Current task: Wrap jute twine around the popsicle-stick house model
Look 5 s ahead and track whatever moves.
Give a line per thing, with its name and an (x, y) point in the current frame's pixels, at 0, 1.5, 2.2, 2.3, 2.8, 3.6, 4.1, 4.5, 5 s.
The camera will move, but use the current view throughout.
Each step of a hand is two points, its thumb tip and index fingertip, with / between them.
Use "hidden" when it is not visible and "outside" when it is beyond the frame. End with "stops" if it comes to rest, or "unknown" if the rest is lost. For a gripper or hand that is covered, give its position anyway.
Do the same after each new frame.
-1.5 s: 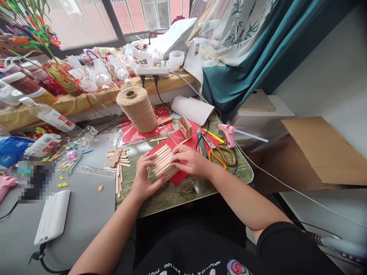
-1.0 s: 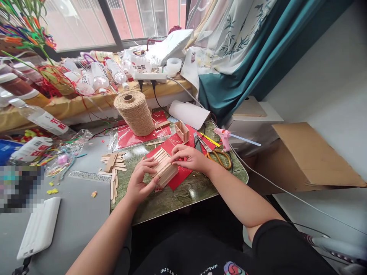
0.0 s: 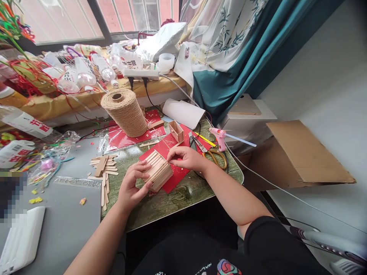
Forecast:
popsicle-stick house model: (158, 170) (158, 171) (158, 171) (158, 171) (158, 171) (157, 171) (159, 171) (161, 173) (163, 177)
left hand: (150, 181)/(147, 179) (151, 182)/(148, 179) (150, 182)/(147, 179) (150, 182)/(147, 179) (151, 182)/(148, 179) (150, 182)/(148, 179) (150, 182)/(162, 176) (153, 182)/(163, 170) (157, 174)/(171, 168)

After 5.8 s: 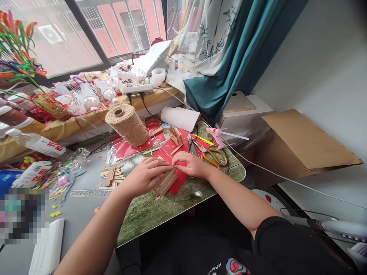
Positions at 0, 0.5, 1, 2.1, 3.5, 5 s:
pink hot glue gun: (216, 136) (216, 136) (216, 136) (217, 133) (188, 187) (185, 193)
jute twine strand: (171, 167) (172, 165) (169, 155) stops
right hand: (174, 167)/(173, 168) (175, 168)/(173, 168) (220, 158)/(218, 157) (215, 140)/(215, 135) (189, 193)/(193, 194) (188, 199)/(194, 197)

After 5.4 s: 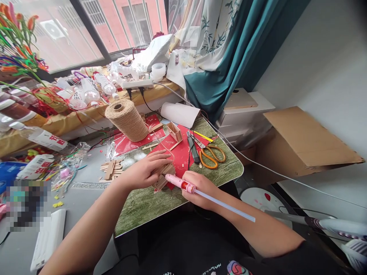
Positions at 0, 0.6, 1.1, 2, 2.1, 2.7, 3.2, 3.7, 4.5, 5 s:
pink hot glue gun: (181, 184) (182, 183) (186, 181) (190, 176) (198, 170) (217, 131) (216, 133) stops
right hand: (185, 191)/(191, 189) (187, 188)/(192, 187) (189, 186)/(195, 186) (193, 180)/(196, 182) (198, 174)/(198, 175) (213, 134)/(211, 130) (215, 142)/(219, 134) (181, 172)/(171, 167) (175, 176)/(166, 167) (174, 181)/(164, 172)

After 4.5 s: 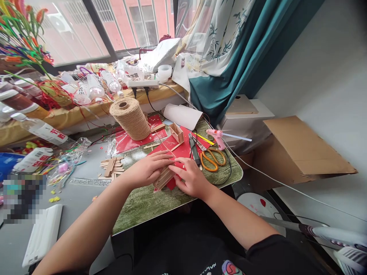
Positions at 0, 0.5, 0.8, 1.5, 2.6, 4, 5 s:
popsicle-stick house model: (163, 175) (164, 176) (165, 176) (164, 174) (165, 175) (152, 163) (153, 164)
jute twine strand: (169, 150) (169, 150) (169, 150) hidden hidden hidden (156, 155)
left hand: (157, 169)/(176, 161) (159, 168)/(176, 163) (159, 169)/(177, 162) (159, 168)/(176, 164) (166, 172)/(177, 163) (156, 175)/(144, 159) (149, 178)/(147, 177)
right hand: (177, 176)/(168, 167) (175, 181)/(167, 172) (178, 178)/(173, 166) (171, 189)/(165, 184) (181, 169)/(172, 158) (162, 170)/(157, 168) (155, 151)/(154, 151)

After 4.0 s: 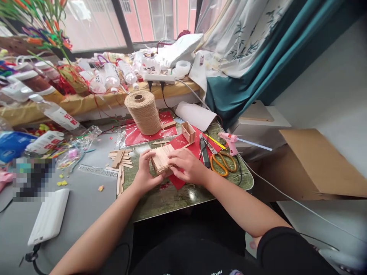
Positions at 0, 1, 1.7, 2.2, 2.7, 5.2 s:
jute twine strand: hidden (166, 152) (174, 158) (179, 158) (182, 155) (193, 156)
left hand: (166, 173)/(156, 155) (158, 175)/(157, 173) (159, 173)/(157, 172) (158, 174)/(157, 173) (155, 136)/(153, 127) (132, 116)/(128, 103)
right hand: (173, 168)/(168, 166) (167, 148)/(166, 148) (179, 156)/(179, 157) (185, 158)/(182, 157) (186, 148)/(183, 148) (212, 139)/(210, 151)

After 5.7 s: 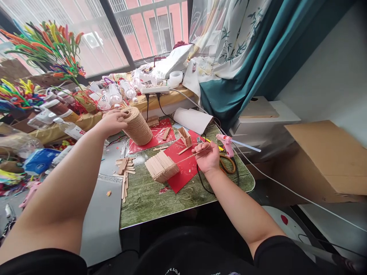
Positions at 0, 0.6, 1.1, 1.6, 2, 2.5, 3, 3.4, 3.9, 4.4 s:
jute twine strand: (187, 158) (188, 158) (188, 158) (188, 159) (188, 159) (189, 162) (171, 167) (173, 167) (172, 164) (174, 166)
left hand: (131, 123)/(128, 116) (135, 121)/(131, 114) (125, 119)/(130, 111) (129, 122)/(128, 111) (136, 121)/(133, 111) (165, 181)/(151, 153) (162, 179)/(147, 159) stops
right hand: (211, 140)/(206, 149) (213, 140)/(208, 148) (214, 140)/(209, 148) (213, 139)/(209, 148) (212, 141)/(209, 148) (197, 144)/(195, 146) (172, 178)/(165, 165) (176, 170)/(168, 166) (175, 164)/(171, 164) (177, 165)/(174, 166)

